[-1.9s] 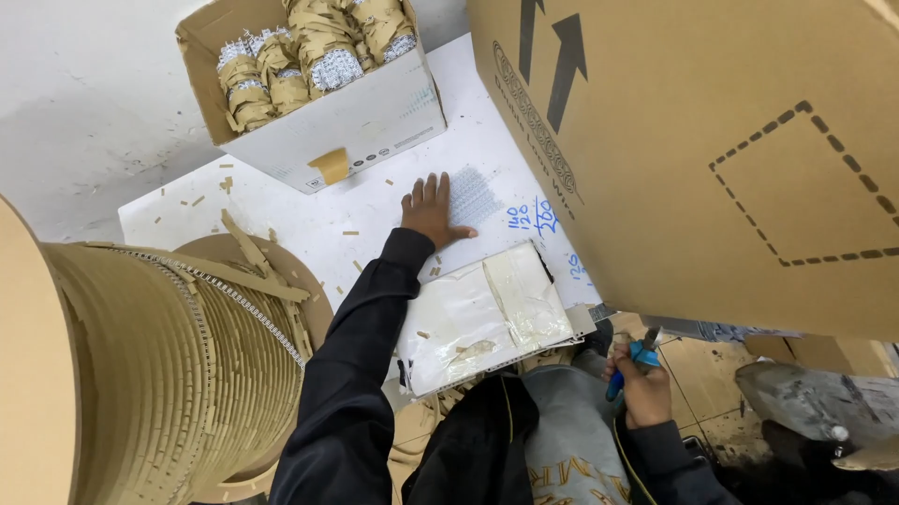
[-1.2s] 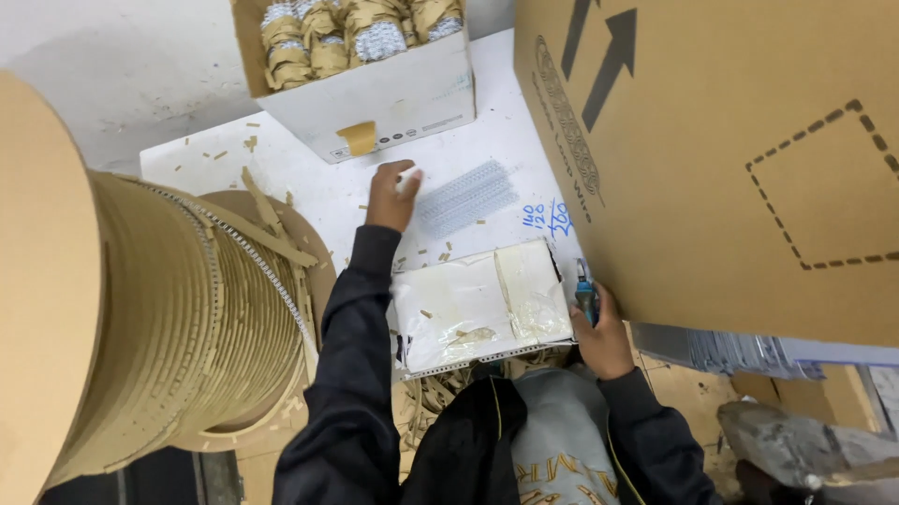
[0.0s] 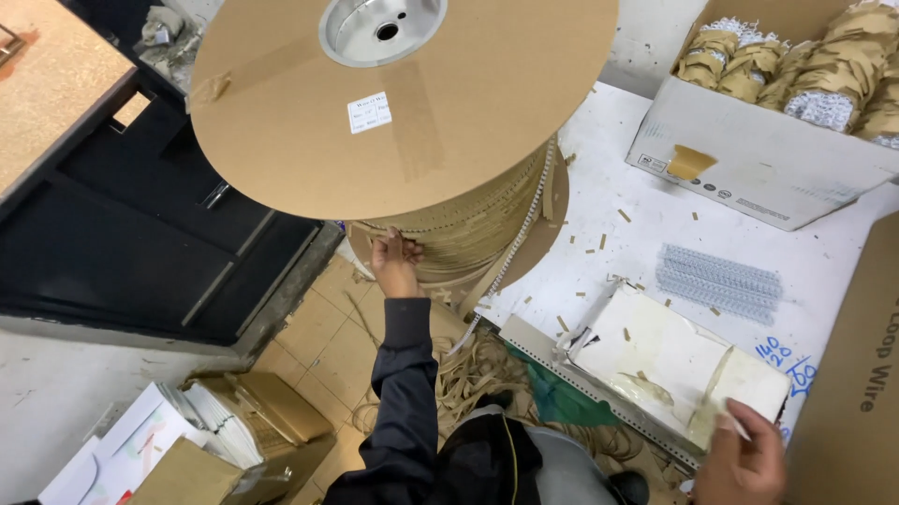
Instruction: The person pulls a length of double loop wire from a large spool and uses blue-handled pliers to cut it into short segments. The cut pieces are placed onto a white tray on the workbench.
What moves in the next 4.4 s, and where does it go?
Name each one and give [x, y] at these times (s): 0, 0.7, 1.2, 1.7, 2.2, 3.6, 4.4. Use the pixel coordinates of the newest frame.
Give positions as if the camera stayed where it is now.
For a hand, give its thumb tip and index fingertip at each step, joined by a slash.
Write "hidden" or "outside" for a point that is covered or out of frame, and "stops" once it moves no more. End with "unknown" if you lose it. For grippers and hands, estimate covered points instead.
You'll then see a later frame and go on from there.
long strand of double loop wire: [517, 245] [517, 245] [517, 245] [517, 245] [517, 245] hidden [536, 297]
bunch of brown paper strips: [435, 241] [392, 242] [398, 246] [410, 251] [395, 253] [501, 300] [464, 295]
left hand: [391, 230]/[399, 242] [385, 245]/[388, 261] [377, 236]/[394, 252] [387, 237]/[388, 253] [375, 250]/[377, 261] [510, 237]/[523, 249] [415, 352]/[417, 370]
right hand: [722, 419]/[725, 407] [417, 256]/[413, 227] [415, 242]/[407, 236] [447, 264]/[446, 258] [412, 251]/[408, 245] [519, 329]/[537, 310] [560, 271]/[544, 267]

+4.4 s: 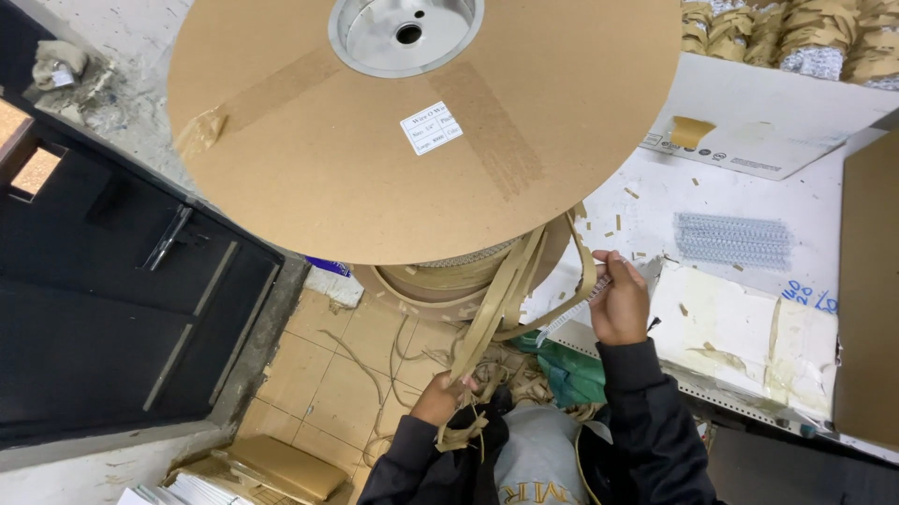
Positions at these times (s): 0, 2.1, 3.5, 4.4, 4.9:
long strand of double loop wire: [598, 288] outside [551, 428] [715, 448] [718, 439]
bunch of brown paper strips: [499, 302] [561, 274] stops
left hand: [467, 374]/[473, 393] outside [571, 445]/[585, 439] [705, 443]/[682, 463] [697, 456]/[691, 472]
right hand: [615, 256]/[597, 254] [609, 366]/[595, 382] outside/[598, 495] [726, 456]/[707, 444] [733, 429]/[734, 431]

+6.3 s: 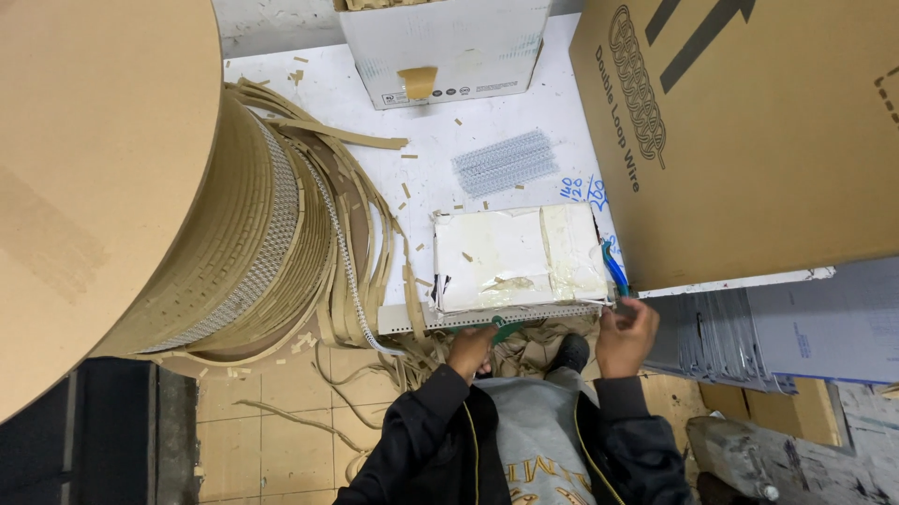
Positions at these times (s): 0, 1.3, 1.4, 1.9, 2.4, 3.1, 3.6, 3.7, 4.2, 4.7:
blue-handled cutting pliers: [612, 264] [576, 262] [575, 261] [596, 330] [520, 339] [522, 341] [606, 328] [604, 327] [603, 329] [622, 317]
long strand of double loop wire: [527, 316] [490, 346] [486, 356] [490, 361] [490, 362] [507, 363] [511, 365] [512, 365] [507, 367] [481, 355]
left hand: [496, 326]/[492, 348] [496, 324]/[503, 328] [496, 325]/[505, 327] [501, 321]/[509, 325] [503, 322]/[507, 329] [515, 315]/[505, 327] [513, 316]/[511, 319] [511, 314]/[509, 320] [510, 317]/[508, 319] [502, 308]/[508, 302]
right hand: [606, 310]/[626, 303] [588, 306]/[611, 303] [579, 288]/[622, 271] [569, 337]/[574, 316] [518, 355]/[520, 325] [516, 350]/[524, 360] [609, 302]/[599, 315] [602, 302]/[596, 315] [591, 304]/[592, 312] [614, 295]/[603, 290]

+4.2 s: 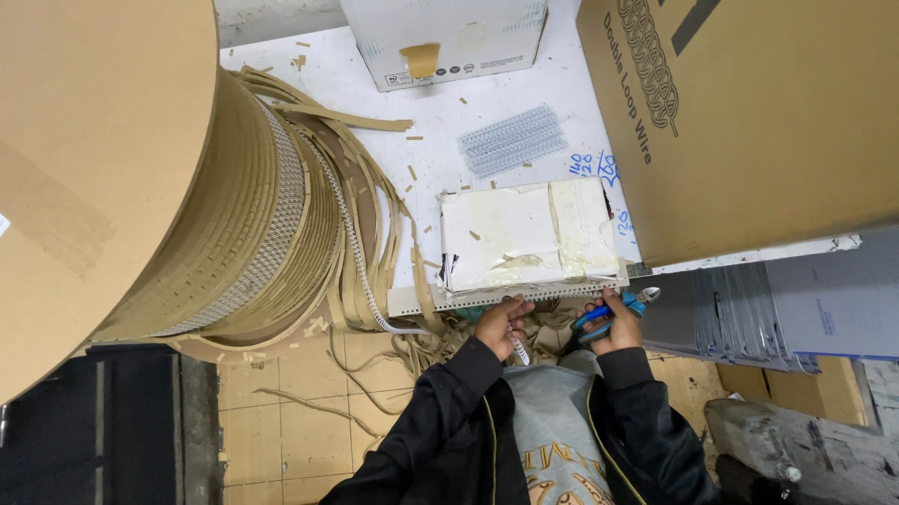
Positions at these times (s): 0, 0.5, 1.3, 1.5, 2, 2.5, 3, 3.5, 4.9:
blue-handled cutting pliers: [615, 310] [634, 295] [576, 326] [615, 310] [621, 304] [618, 315] [530, 321] [531, 323] [629, 258]
long strand of double loop wire: [518, 349] [491, 335] [536, 340] [525, 323] [516, 303] [507, 330] [508, 355] [512, 355] [503, 319]
short wire segment: [565, 292] [559, 284] [541, 230] stops
left hand: [520, 300]/[518, 302] [510, 288]/[517, 282] [548, 296]/[545, 311] [525, 303]/[532, 338] [506, 310]/[507, 327] [513, 303]/[522, 316] [509, 304]/[519, 310] [521, 299]/[528, 309] [503, 264]/[504, 251]
right hand: [603, 284]/[604, 293] [625, 272]/[615, 268] [554, 309]/[557, 318] [601, 284]/[597, 295] [599, 282]/[599, 292] [608, 298]/[605, 311] [535, 334]/[539, 317] [525, 333]/[540, 346] [617, 234]/[597, 235]

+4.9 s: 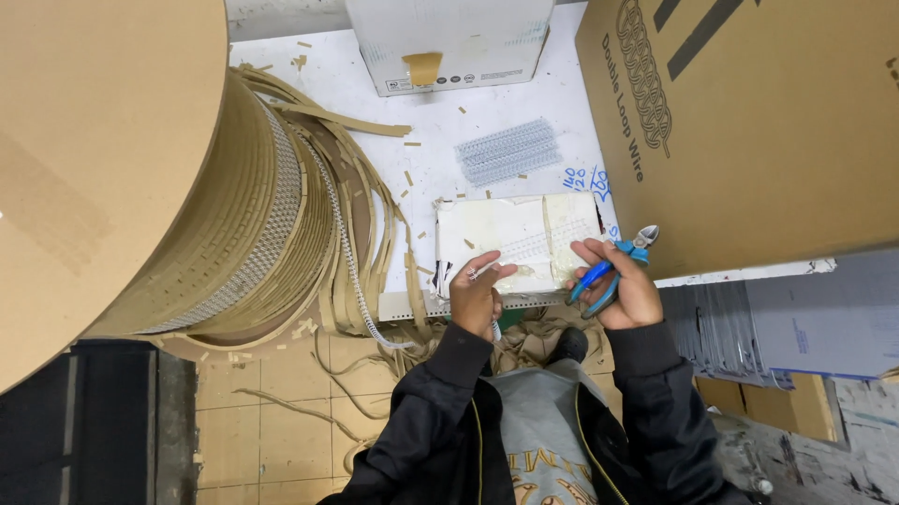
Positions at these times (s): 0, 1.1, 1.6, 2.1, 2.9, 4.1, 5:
blue-handled cutting pliers: [617, 267] [607, 314] [597, 321] [517, 328] [583, 325] [626, 273] [553, 333]
long strand of double loop wire: [493, 323] [522, 323] [499, 309] [491, 349] [507, 358] [486, 329] [526, 353]
short wire segment: hidden hidden hidden hidden [549, 304] [539, 257] [532, 246]
left hand: [495, 268]/[496, 255] [500, 349]/[499, 357] [498, 308]/[500, 323] [499, 317]/[499, 315] [509, 311]/[511, 314] [492, 268]/[494, 260] [547, 292]/[560, 308]
right hand: [606, 243]/[586, 243] [588, 296]/[593, 303] [584, 307]/[582, 319] [516, 340]/[519, 321] [560, 312]/[562, 325] [607, 254]/[600, 254] [524, 344]/[530, 341]

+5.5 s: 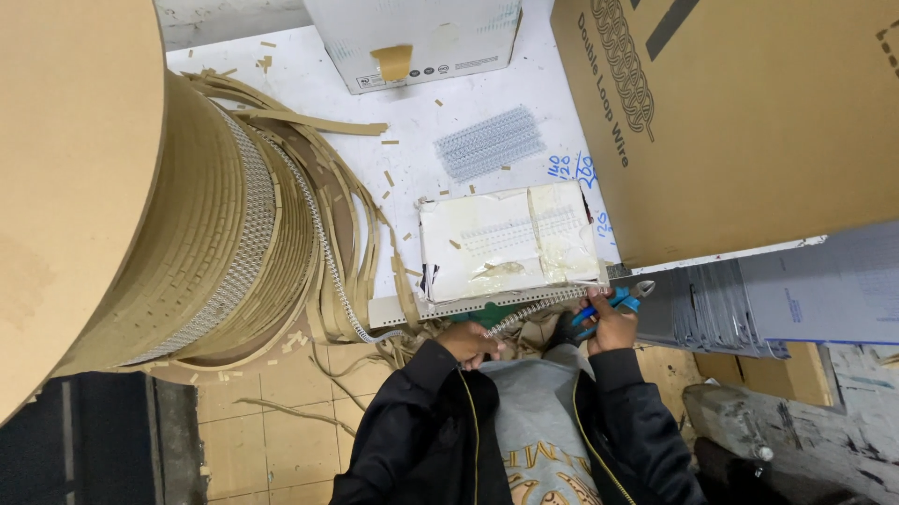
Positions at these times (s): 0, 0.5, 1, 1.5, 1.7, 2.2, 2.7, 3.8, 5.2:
blue-handled cutting pliers: [612, 306] [603, 308] [520, 328] [514, 322] [517, 326] [532, 327] [592, 311] [590, 255] [608, 301]
long strand of double loop wire: [517, 316] [498, 305] [487, 358] [490, 354] [494, 360] [495, 357] [503, 357] [489, 334] [495, 307]
short wire segment: hidden hidden hidden hidden hidden [548, 293] [546, 294] [524, 251] [522, 240]
left hand: [500, 350]/[496, 358] [486, 305]/[488, 334] [491, 312]/[500, 316] [498, 308]/[505, 312] [512, 299]/[510, 321] [512, 301]/[504, 317] [506, 304]/[500, 312] [476, 265]/[481, 250] [488, 305]/[498, 327]
right hand: [588, 287]/[597, 291] [586, 286]/[587, 294] [509, 337]/[513, 327] [508, 330]/[512, 330] [504, 330]/[517, 343] [519, 331]/[530, 345] [590, 281]/[585, 296] [580, 233]/[562, 239] [585, 282]/[585, 295]

